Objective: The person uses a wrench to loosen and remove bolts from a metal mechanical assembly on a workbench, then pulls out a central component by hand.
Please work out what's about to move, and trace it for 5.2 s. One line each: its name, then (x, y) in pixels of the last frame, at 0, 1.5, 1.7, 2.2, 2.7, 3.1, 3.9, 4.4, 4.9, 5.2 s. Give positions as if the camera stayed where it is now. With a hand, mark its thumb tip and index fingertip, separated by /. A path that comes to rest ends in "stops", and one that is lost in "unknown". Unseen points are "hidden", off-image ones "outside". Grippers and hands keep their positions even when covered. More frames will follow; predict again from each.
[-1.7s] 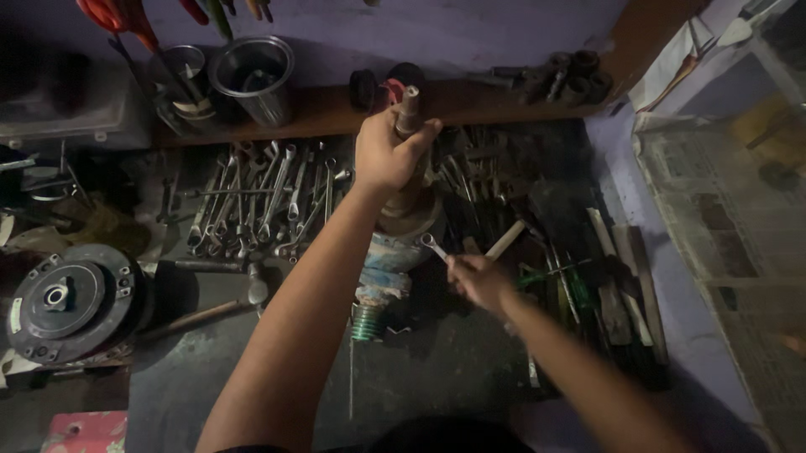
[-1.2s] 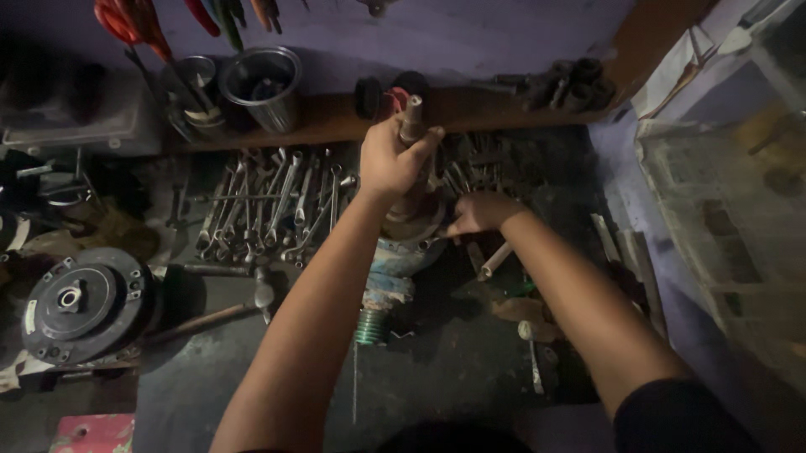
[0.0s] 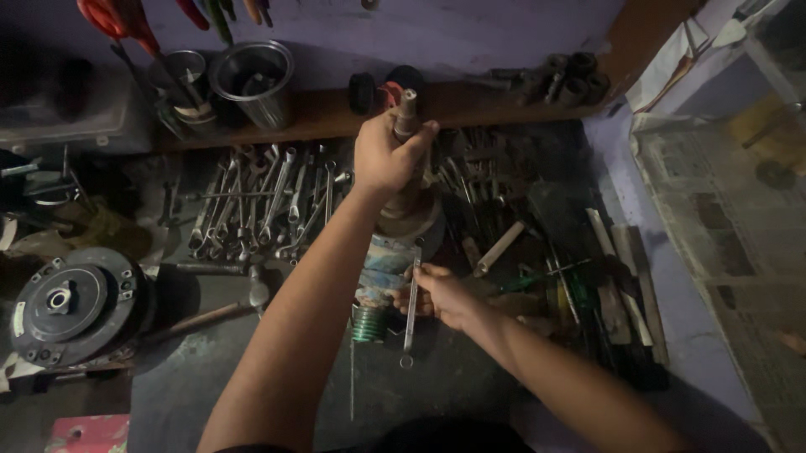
silver ring wrench: (412, 308) (457, 214) (467, 224) (468, 244) (465, 240) (466, 258) (465, 261) (463, 213) (468, 224) (456, 210)
right hand: (417, 269)/(406, 277) (444, 227)/(450, 221) (442, 234)/(459, 234) (437, 242)/(456, 262) (437, 237)/(458, 254) (438, 243)/(458, 266) (441, 253)/(443, 260) (434, 236)/(450, 216) (444, 238)/(465, 225) (444, 227)/(450, 207)

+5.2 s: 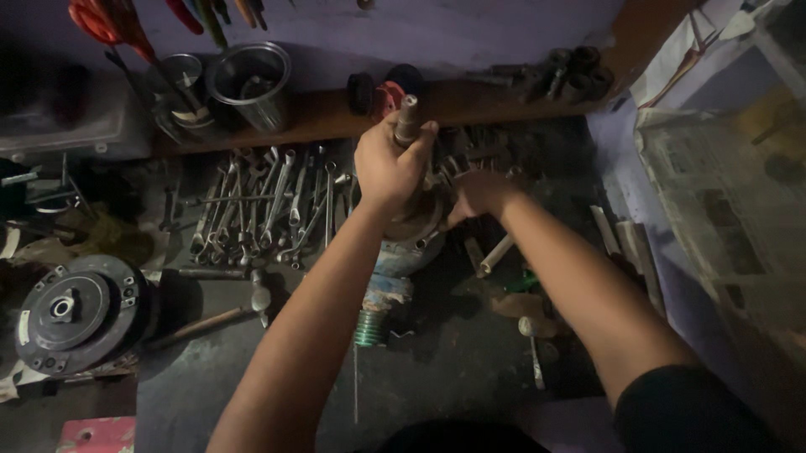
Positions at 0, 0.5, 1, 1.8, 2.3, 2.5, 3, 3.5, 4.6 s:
silver ring wrench: (461, 211) (465, 209) (471, 214) (472, 222) (473, 228) (473, 229) (473, 266) (466, 315) (466, 311)
blue pump housing with rusty shaft: (407, 224) (408, 225) (409, 223) (408, 222) (409, 222) (408, 222) (410, 222) (410, 224) (384, 198)
left hand: (435, 125)/(421, 130) (434, 126)/(420, 135) (432, 123)/(419, 133) (431, 122)/(418, 133) (431, 121)/(418, 133) (431, 121)/(416, 130) (427, 120)/(417, 132) (432, 117)/(420, 126) (356, 93)/(352, 105)
right hand: (449, 229)/(455, 208) (449, 225)/(456, 208) (447, 233)/(461, 215) (443, 235)/(464, 226) (442, 240)/(468, 235) (442, 241)/(468, 236) (451, 258)/(470, 273) (434, 312)/(451, 313) (453, 324)/(429, 330)

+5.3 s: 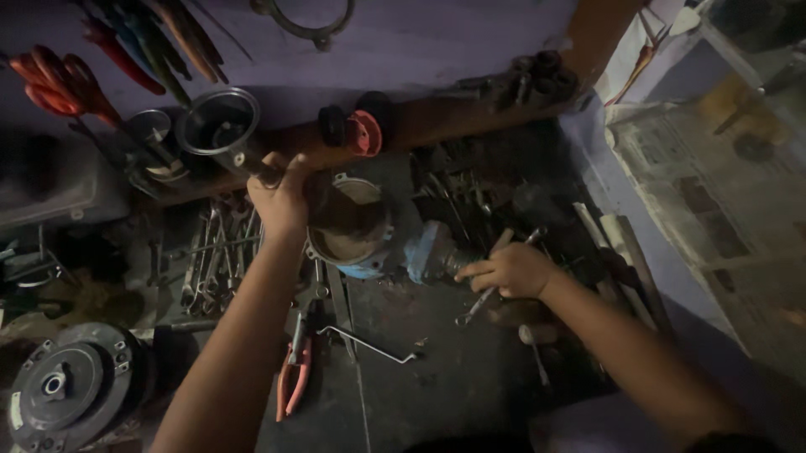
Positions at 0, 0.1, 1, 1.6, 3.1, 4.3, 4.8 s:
silver ring wrench: (499, 277) (504, 260) (509, 240) (515, 254) (506, 259) stops
blue pump housing with rusty shaft: (346, 226) (348, 225) (348, 239) (352, 244) (345, 239) stops
left hand: (304, 159)/(292, 183) (303, 168)/(295, 189) (326, 148)/(321, 161) (327, 147)/(320, 150) (320, 353)/(333, 342) (333, 350)/(328, 343) (339, 340)/(332, 340)
right hand: (497, 286)/(480, 288) (488, 272)/(473, 271) (508, 243)/(499, 227) (524, 293)/(523, 280) (462, 305)/(458, 276) (392, 254)/(394, 253) (392, 258)/(399, 245)

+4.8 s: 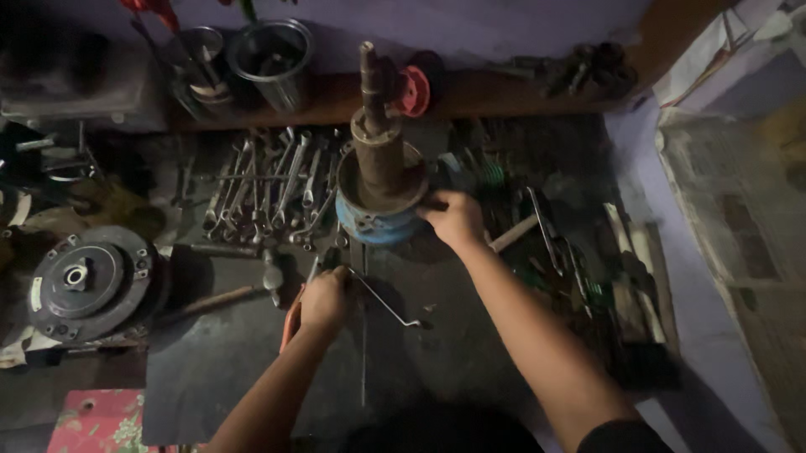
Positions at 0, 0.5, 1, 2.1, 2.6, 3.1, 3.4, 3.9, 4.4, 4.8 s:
silver ring wrench: (545, 230) (545, 230) (540, 227) (487, 222) (471, 207) (471, 203) (421, 263) (402, 251) (482, 211) (476, 180)
left hand: (354, 283)/(347, 282) (349, 251)/(351, 238) (359, 223)/(354, 219) (348, 191)/(333, 185) (395, 83)/(380, 87) (395, 84)/(379, 77) (393, 81)/(374, 81) (395, 81)/(378, 69) (394, 82)/(376, 76) (393, 82)/(376, 78)
right hand: (419, 211)/(428, 200) (490, 230)/(492, 222) (529, 236)/(538, 225) (485, 220)/(483, 233) (454, 201)/(469, 220) (455, 198)/(475, 210) (419, 244)/(407, 242) (412, 232)/(403, 234) (436, 210)/(445, 214) (429, 197)/(439, 193)

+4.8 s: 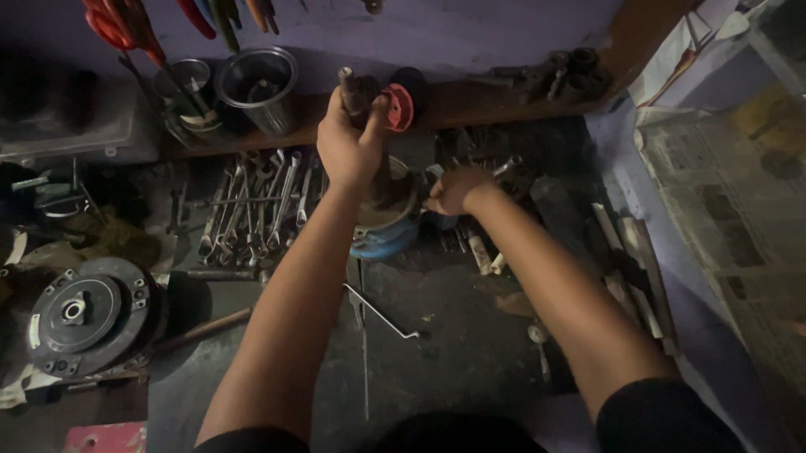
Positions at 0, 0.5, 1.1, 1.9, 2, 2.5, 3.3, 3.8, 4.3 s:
silver ring wrench: (469, 186) (398, 273) (439, 223) (434, 217) (432, 215) (429, 213) stops
right hand: (424, 206)/(434, 202) (402, 229)/(397, 244) (420, 228)/(425, 214) (408, 222)/(424, 208) (407, 222)/(421, 208) (406, 221)/(415, 210) (404, 222)/(419, 213) (405, 223)/(421, 208) (406, 221)/(420, 199)

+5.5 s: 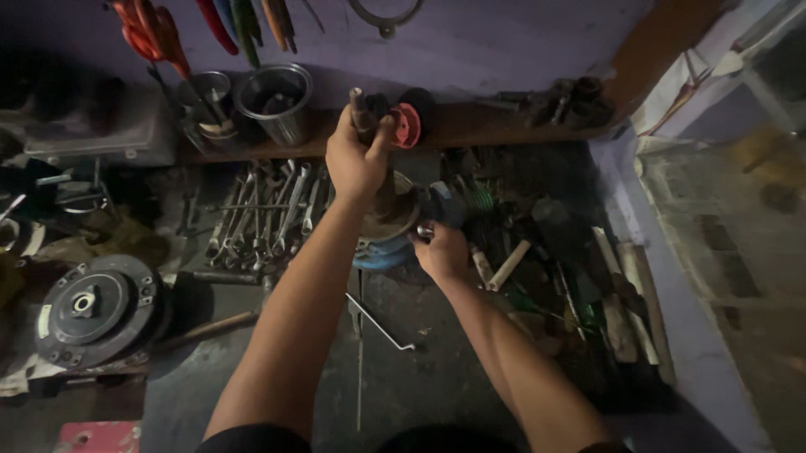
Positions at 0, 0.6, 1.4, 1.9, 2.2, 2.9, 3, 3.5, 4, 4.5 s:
silver ring wrench: (427, 235) (423, 238) (438, 237) (474, 225) (474, 221) (471, 234) (473, 239) (425, 292) (441, 254) (443, 247)
left hand: (391, 118)/(373, 106) (388, 121)/(369, 108) (387, 121)/(369, 115) (388, 124)/(370, 114) (390, 124)/(374, 118) (389, 121)/(374, 122) (391, 122)/(372, 124) (389, 118)/(373, 122) (391, 120)/(375, 118) (389, 121)/(376, 113)
right hand: (409, 234)/(420, 227) (406, 237)/(416, 230) (419, 241)/(433, 226) (417, 237)/(424, 224) (424, 236)/(425, 218) (421, 237)/(430, 228) (418, 238)/(424, 226) (409, 238)/(412, 239) (448, 213)/(445, 215) (434, 259)/(447, 253)

